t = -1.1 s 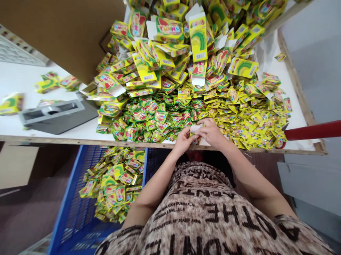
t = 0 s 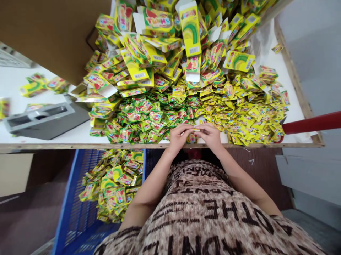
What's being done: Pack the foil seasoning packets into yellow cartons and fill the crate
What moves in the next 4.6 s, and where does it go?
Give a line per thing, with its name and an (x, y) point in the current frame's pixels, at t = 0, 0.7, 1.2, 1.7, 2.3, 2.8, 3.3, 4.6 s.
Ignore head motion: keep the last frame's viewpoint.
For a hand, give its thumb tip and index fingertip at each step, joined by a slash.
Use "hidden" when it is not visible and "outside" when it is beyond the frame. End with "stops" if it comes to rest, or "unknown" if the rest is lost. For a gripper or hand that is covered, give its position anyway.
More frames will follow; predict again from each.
yellow carton: (194, 134) (134, 174) hidden hidden hidden hidden hidden hidden
bunch of foil seasoning packets: hidden (206, 127) (196, 132) (202, 131) (203, 137) (204, 135) (210, 132) (206, 127)
yellow carton: hidden hidden hidden hidden hidden (128, 90) (173, 116) (202, 132)
left hand: (194, 131)/(194, 129) (137, 167)/(135, 166) (187, 141)/(187, 141) (200, 135)/(198, 131) (194, 133)/(194, 135) (136, 92)/(136, 91) (174, 122)/(173, 115) (208, 136)/(202, 127)
right hand: (194, 131)/(194, 129) (204, 126)/(202, 123) (195, 133)/(198, 131) (202, 131)/(205, 128) (201, 137)/(201, 137) (200, 135)/(206, 137) (207, 132)/(212, 134) (205, 132)/(204, 126)

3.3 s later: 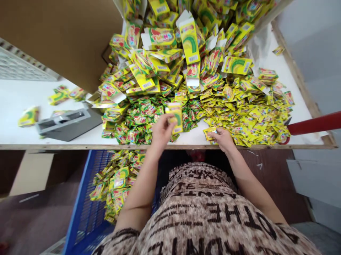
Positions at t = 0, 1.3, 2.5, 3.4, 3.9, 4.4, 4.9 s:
yellow carton: (174, 118) (203, 133) (194, 134) (126, 154) hidden hidden hidden
bunch of foil seasoning packets: hidden hidden hidden (205, 117) (201, 136) (199, 135) (199, 143)
left hand: (175, 123)/(174, 116) (210, 137)/(203, 128) (193, 130)/(193, 126) (124, 155)/(119, 151) (136, 152)/(135, 150) (196, 137)/(197, 132) (155, 99)/(153, 98)
right hand: (208, 133)/(213, 135) (206, 132)/(205, 127) (196, 130)/(195, 128) (203, 120)/(202, 113) (202, 140)/(199, 133) (201, 135)/(200, 132) (201, 143)/(197, 141)

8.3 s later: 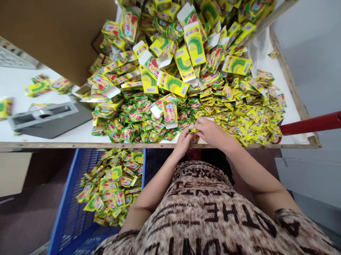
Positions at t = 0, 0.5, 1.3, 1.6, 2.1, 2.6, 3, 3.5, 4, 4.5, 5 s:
yellow carton: (194, 135) (195, 135) (196, 135) (197, 133) (198, 135) (198, 135) (111, 162) hidden hidden hidden hidden
yellow carton: (170, 114) (170, 114) (170, 114) (170, 114) (170, 114) (170, 114) (170, 114) (170, 114) (170, 114) (180, 121) (186, 129)
bunch of foil seasoning packets: hidden hidden hidden hidden hidden hidden (213, 135) (198, 135) (208, 130) (206, 132) (217, 130)
left hand: (193, 133)/(197, 128) (197, 134)/(199, 130) (195, 133)/(198, 129) (196, 132)/(197, 127) (198, 133)/(199, 130) (199, 138)/(203, 132) (106, 162)/(101, 161) (110, 168)/(100, 165) (167, 124)/(180, 115) (175, 124)/(178, 117) (192, 136)/(182, 133)
right hand: (197, 131)/(195, 133) (198, 132)/(195, 133) (201, 130)/(199, 126) (200, 131)/(198, 130) (200, 132)/(198, 130) (220, 137)/(219, 136) (212, 139)/(211, 134) (196, 106)/(198, 103) (209, 131)/(210, 131) (208, 132)/(210, 131) (216, 129)/(221, 129)

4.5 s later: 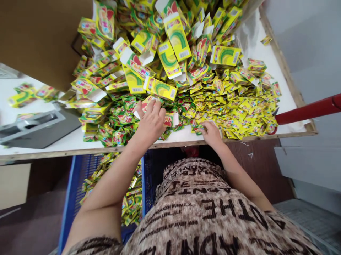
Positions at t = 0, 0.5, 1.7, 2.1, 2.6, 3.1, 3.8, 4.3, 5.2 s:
yellow carton: (167, 120) (175, 127) (179, 126) (184, 126) (185, 130) stops
bunch of foil seasoning packets: (199, 128) (209, 125) (200, 132) (205, 119) (187, 125) (184, 125) hidden hidden hidden
left hand: (165, 123)/(168, 115) (184, 134)/(174, 131) (187, 132)/(177, 126) (188, 132)/(179, 125) (190, 133)/(181, 124) (190, 133)/(189, 126) (189, 133)/(190, 130) (185, 134)/(187, 126) (188, 131)/(187, 126)
right hand: (202, 128)/(203, 127) (209, 124)/(215, 124) (199, 132)/(205, 131) (202, 124)/(204, 119) (190, 128)/(184, 127) (185, 130)/(186, 132) (185, 141)/(187, 136) (190, 131)/(190, 131) (188, 128)/(187, 126)

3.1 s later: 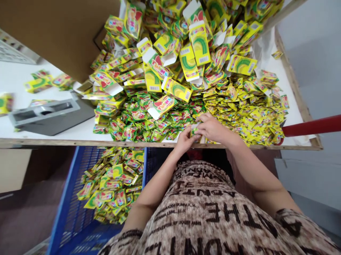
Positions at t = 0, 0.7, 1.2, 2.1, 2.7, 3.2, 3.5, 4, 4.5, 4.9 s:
yellow carton: (195, 132) (196, 133) (197, 135) (197, 134) (159, 139) hidden hidden hidden hidden hidden
yellow carton: (163, 106) (163, 106) (163, 106) (163, 106) (163, 106) (163, 106) (164, 106) (188, 139) (194, 131) (199, 134)
bunch of foil seasoning packets: hidden hidden hidden hidden hidden (201, 128) (201, 128) (208, 125) (206, 132) (215, 121)
left hand: (201, 136)/(199, 129) (200, 135)/(200, 132) (196, 136)/(199, 129) (199, 133)/(199, 129) (156, 137)/(148, 132) (108, 163)/(97, 159) (165, 116)/(155, 103) (189, 152)/(192, 133) (193, 130)/(185, 115) (200, 132)/(197, 125)
right hand: (196, 132)/(197, 134) (195, 143)/(196, 139) (202, 134)/(201, 133) (200, 131)/(198, 128) (198, 120)/(198, 114) (199, 127)/(204, 124) (198, 129)/(204, 124) (205, 126)/(208, 123) (204, 134)/(205, 131) (214, 125)/(216, 120)

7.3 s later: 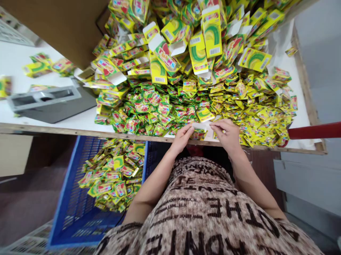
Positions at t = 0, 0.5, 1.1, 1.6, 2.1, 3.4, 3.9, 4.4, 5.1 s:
yellow carton: (199, 132) (198, 132) (199, 132) (201, 131) (201, 131) (88, 168) hidden hidden hidden
yellow carton: (205, 115) (205, 115) (205, 115) (205, 115) (205, 115) (205, 115) (195, 112) (202, 118) (209, 119)
left hand: (195, 129)/(197, 126) (199, 133)/(199, 128) (199, 130)/(198, 127) (200, 129)/(199, 123) (201, 127)/(200, 125) (101, 154)/(94, 161) (194, 133)/(198, 127) (186, 124)/(189, 121) (205, 131)/(216, 124)
right hand: (209, 126)/(207, 126) (201, 131)/(201, 127) (199, 133)/(199, 133) (205, 127)/(202, 124) (202, 127)/(202, 126) (208, 134)/(204, 132) (192, 116)/(195, 107) (198, 122)/(204, 121) (221, 133)/(221, 133)

